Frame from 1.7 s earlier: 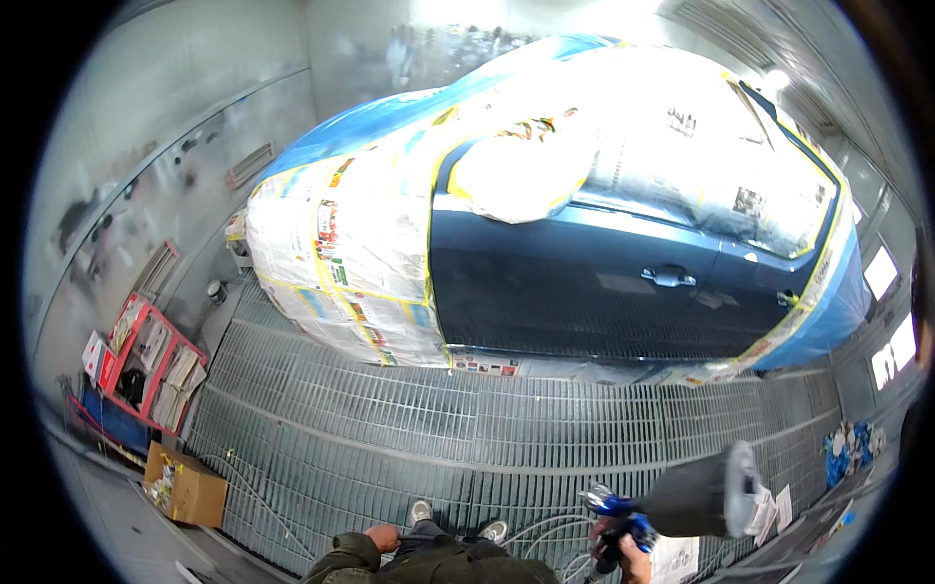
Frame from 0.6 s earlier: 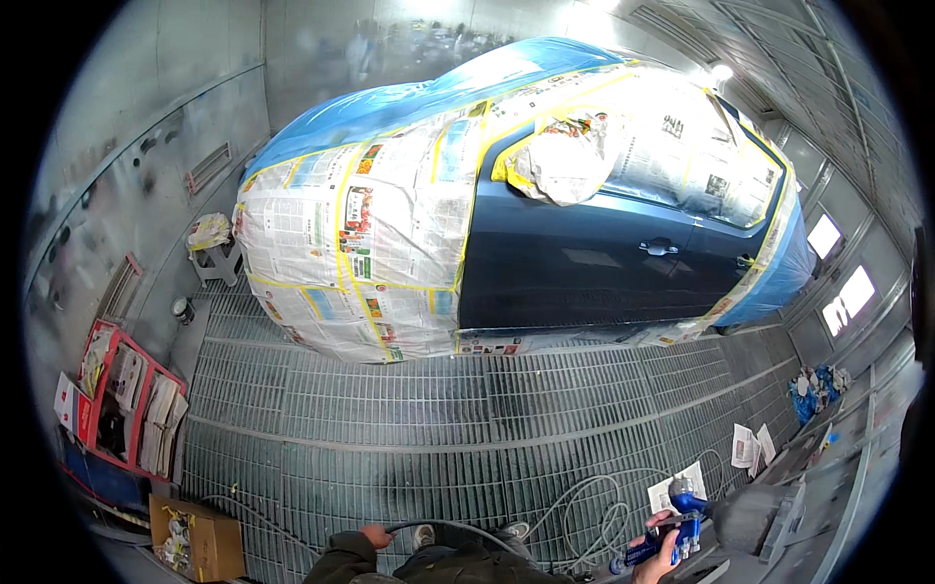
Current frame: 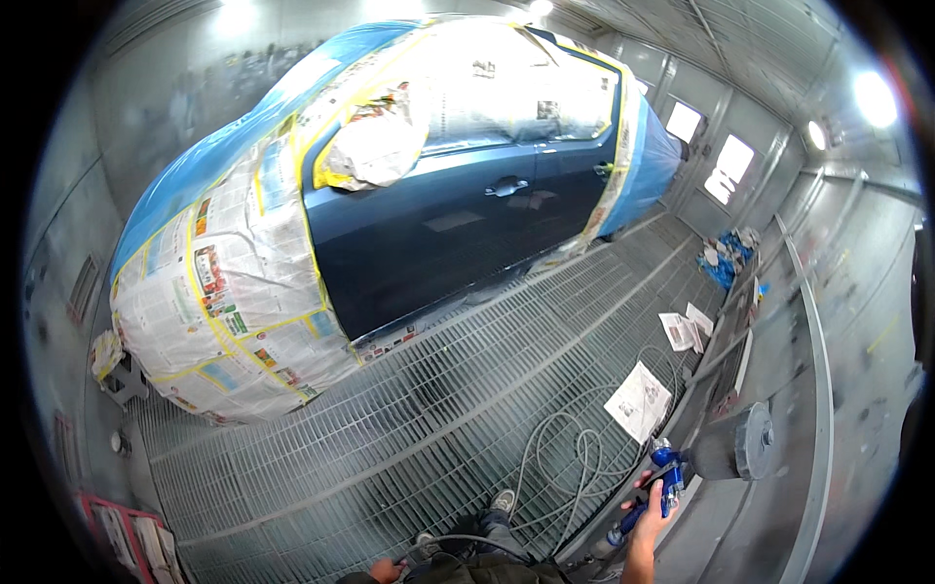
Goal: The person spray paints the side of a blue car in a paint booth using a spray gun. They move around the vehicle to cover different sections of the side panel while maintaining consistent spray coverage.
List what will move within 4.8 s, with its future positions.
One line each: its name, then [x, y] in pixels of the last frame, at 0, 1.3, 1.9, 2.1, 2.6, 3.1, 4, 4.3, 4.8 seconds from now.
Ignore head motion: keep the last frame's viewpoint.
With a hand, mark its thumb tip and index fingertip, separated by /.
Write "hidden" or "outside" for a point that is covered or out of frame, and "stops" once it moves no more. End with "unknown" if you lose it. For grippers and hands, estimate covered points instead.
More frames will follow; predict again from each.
blue spray gun with gray cup: [675, 467] [664, 477] [670, 483] [668, 483] [653, 481] [588, 502] [595, 492] [618, 487] [648, 477]
right hand: [657, 481]/[655, 470] [645, 488]/[646, 476] [650, 492]/[650, 482] [646, 495]/[648, 484] [633, 495]/[635, 485] [570, 526]/[570, 512] [585, 512]/[578, 505] [603, 505]/[599, 494] [625, 494]/[626, 485]

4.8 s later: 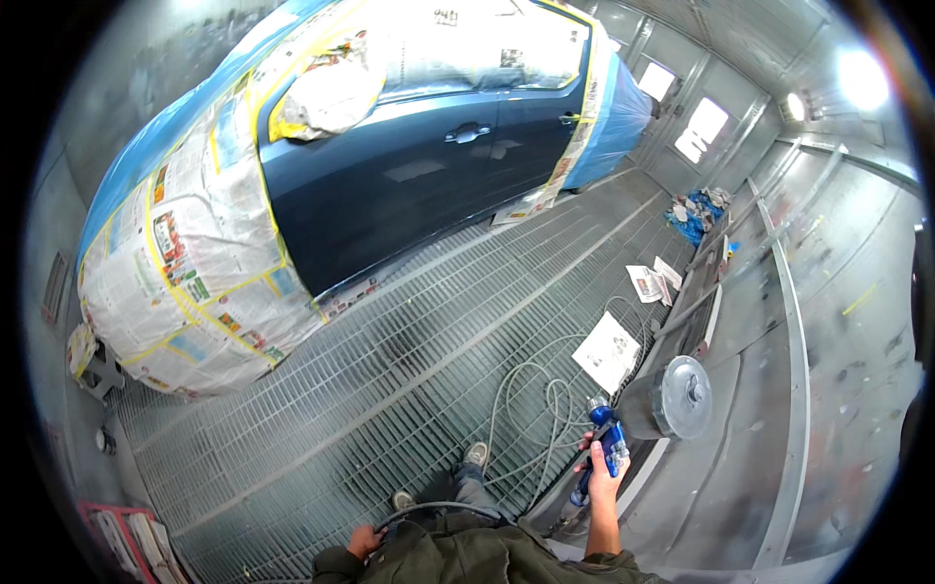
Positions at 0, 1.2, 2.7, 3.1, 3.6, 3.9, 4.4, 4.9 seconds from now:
blue spray gun with gray cup: [619, 425] [632, 424] [633, 427] [632, 434] [607, 437] [606, 437] [595, 438] [532, 455]
gray air hose: [444, 504] [445, 488] [451, 484] [448, 490] [430, 491] [431, 494] [428, 497] [421, 507]
left hand: [389, 531]/[375, 538] [382, 528]/[372, 514] [384, 503]/[374, 501] [381, 499]/[370, 498] [371, 499]/[360, 501] [369, 505]/[357, 508] [369, 523]/[358, 529] [377, 536]/[367, 547]
right hand: [596, 443]/[597, 433] [607, 440]/[611, 429] [608, 442]/[613, 433] [608, 447]/[614, 437] [589, 449]/[589, 442] [588, 451]/[591, 443] [575, 453]/[573, 446] [522, 483]/[521, 472]

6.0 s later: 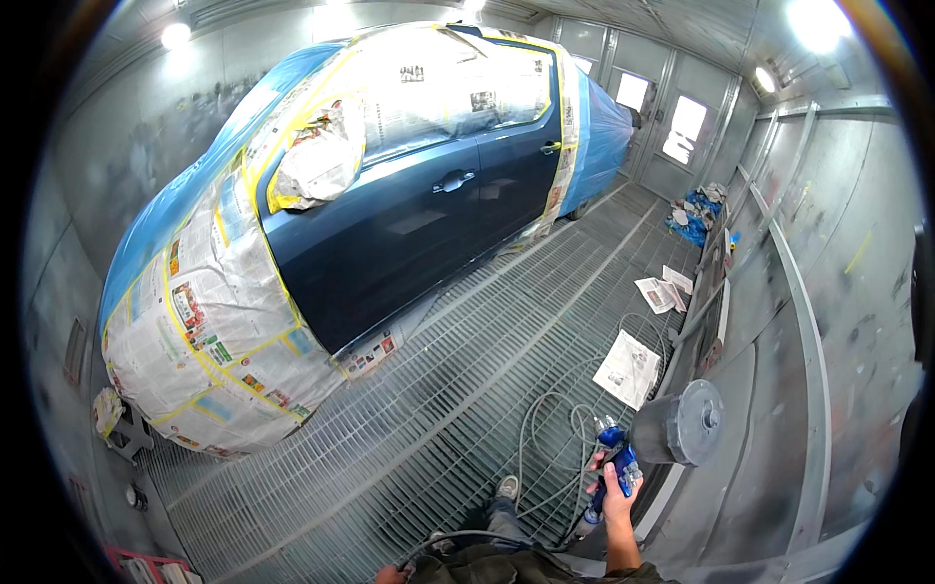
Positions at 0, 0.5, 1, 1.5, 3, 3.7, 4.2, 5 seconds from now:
blue spray gun with gray cup: [628, 444] [619, 452] [625, 455] [622, 449] [610, 453] [632, 446] [650, 451] [630, 450]
right hand: [608, 464]/[606, 454] [603, 470]/[600, 462] [605, 469]/[603, 461] [605, 467]/[604, 455] [591, 471]/[590, 460] [612, 462]/[611, 447] [631, 461]/[630, 450] [612, 463]/[612, 455]

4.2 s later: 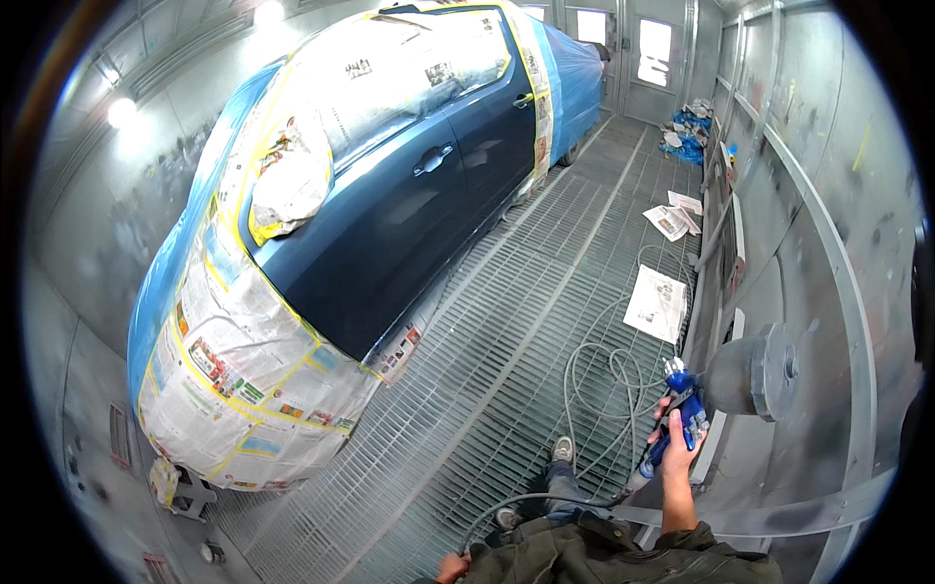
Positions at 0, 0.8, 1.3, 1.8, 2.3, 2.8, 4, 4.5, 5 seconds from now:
blue spray gun with gray cup: [692, 396] [671, 399] [633, 410] [583, 407] [610, 326] [629, 293] [649, 269] [584, 347] [619, 310]
gray air hose: [529, 496] [521, 500] [523, 508] [514, 504] [574, 411] [581, 411] [537, 424] [508, 417] [511, 391]
left hand: [471, 553]/[463, 561] [467, 551]/[459, 559] [473, 551]/[467, 558] [486, 536]/[480, 544] [502, 508]/[496, 515] [514, 491]/[508, 501] [503, 468]/[499, 482] [474, 424]/[469, 432] [476, 405]/[472, 414]
right hand: [674, 410]/[671, 398] [655, 415]/[654, 406] [619, 435]/[617, 417] [589, 422]/[584, 413] [617, 355]/[611, 347] [628, 310]/[621, 301] [639, 284]/[634, 282] [586, 357]/[573, 348] [613, 318]/[609, 314]

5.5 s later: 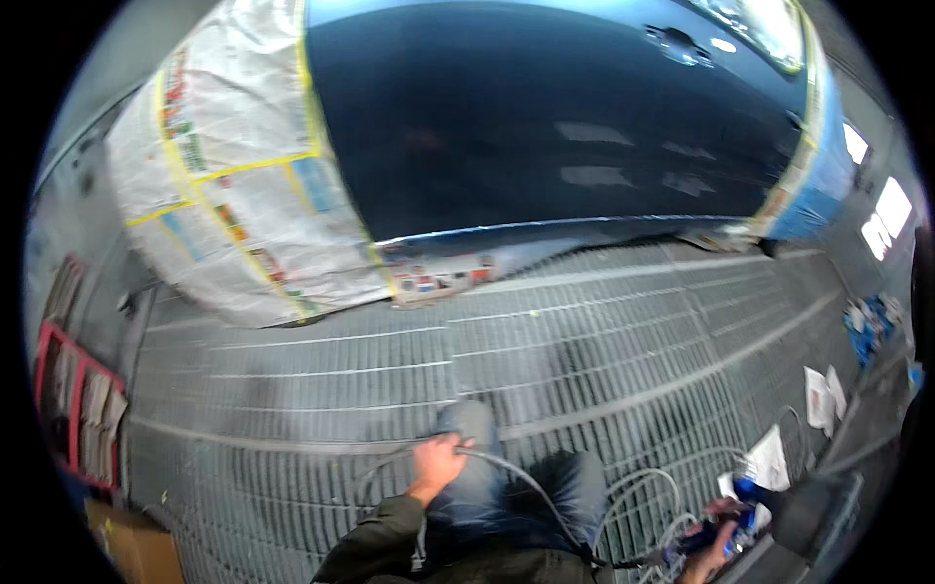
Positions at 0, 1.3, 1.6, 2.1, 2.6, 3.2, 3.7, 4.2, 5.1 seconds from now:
blue spray gun with gray cup: [752, 511] [774, 495] [728, 485] [766, 511] [721, 491] [762, 500] [735, 494] [698, 494] [699, 516]
gray air hose: [523, 474] [539, 469] [531, 487] [526, 470] [493, 472] [510, 468] [501, 469] [496, 478] [510, 481]
left hand: [469, 443]/[454, 449] [461, 436]/[448, 442] [451, 442]/[439, 442] [443, 428]/[426, 427] [437, 427]/[415, 424] [431, 435]/[419, 424] [428, 432]/[419, 426] [436, 430]/[414, 431] [450, 440]/[433, 441]
right hand: [733, 521]/[728, 502] [753, 501]/[755, 487] [711, 505]/[722, 474] [752, 516]/[752, 501] [707, 506]/[709, 492] [748, 513]/[742, 500] [717, 507]/[715, 494] [677, 511]/[683, 494] [688, 528]/[695, 495]

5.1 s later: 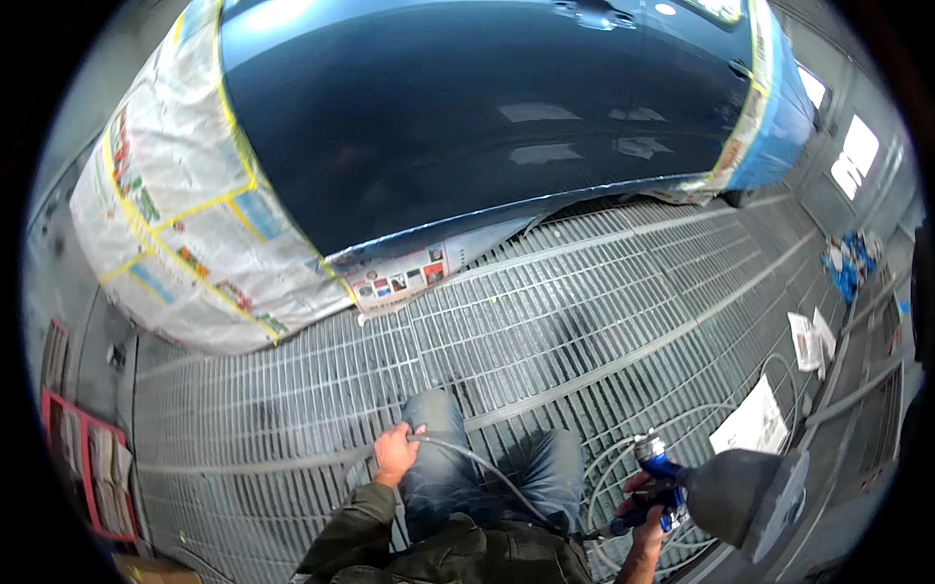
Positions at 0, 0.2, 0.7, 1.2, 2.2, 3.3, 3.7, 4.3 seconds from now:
blue spray gun with gray cup: [672, 486] [690, 492] [820, 467] [835, 463] [667, 470] [716, 483] [775, 462] [830, 432]
gray air hose: [488, 467] [487, 479] [496, 481] [495, 471] [464, 490] [460, 483] [484, 471] [502, 467]
left hand: [423, 435]/[408, 438] [421, 432]/[406, 440] [417, 430]/[407, 438] [417, 426]/[409, 435] [395, 445]/[388, 457] [397, 434]/[391, 444] [414, 429]/[408, 438] [414, 432]/[409, 439]
right hand: [660, 500]/[666, 465] [678, 521]/[680, 460] [817, 480]/[792, 452] [828, 494]/[822, 444] [664, 499]/[648, 443] [717, 507]/[687, 481] [762, 487]/[737, 459] [821, 467]/[808, 425]

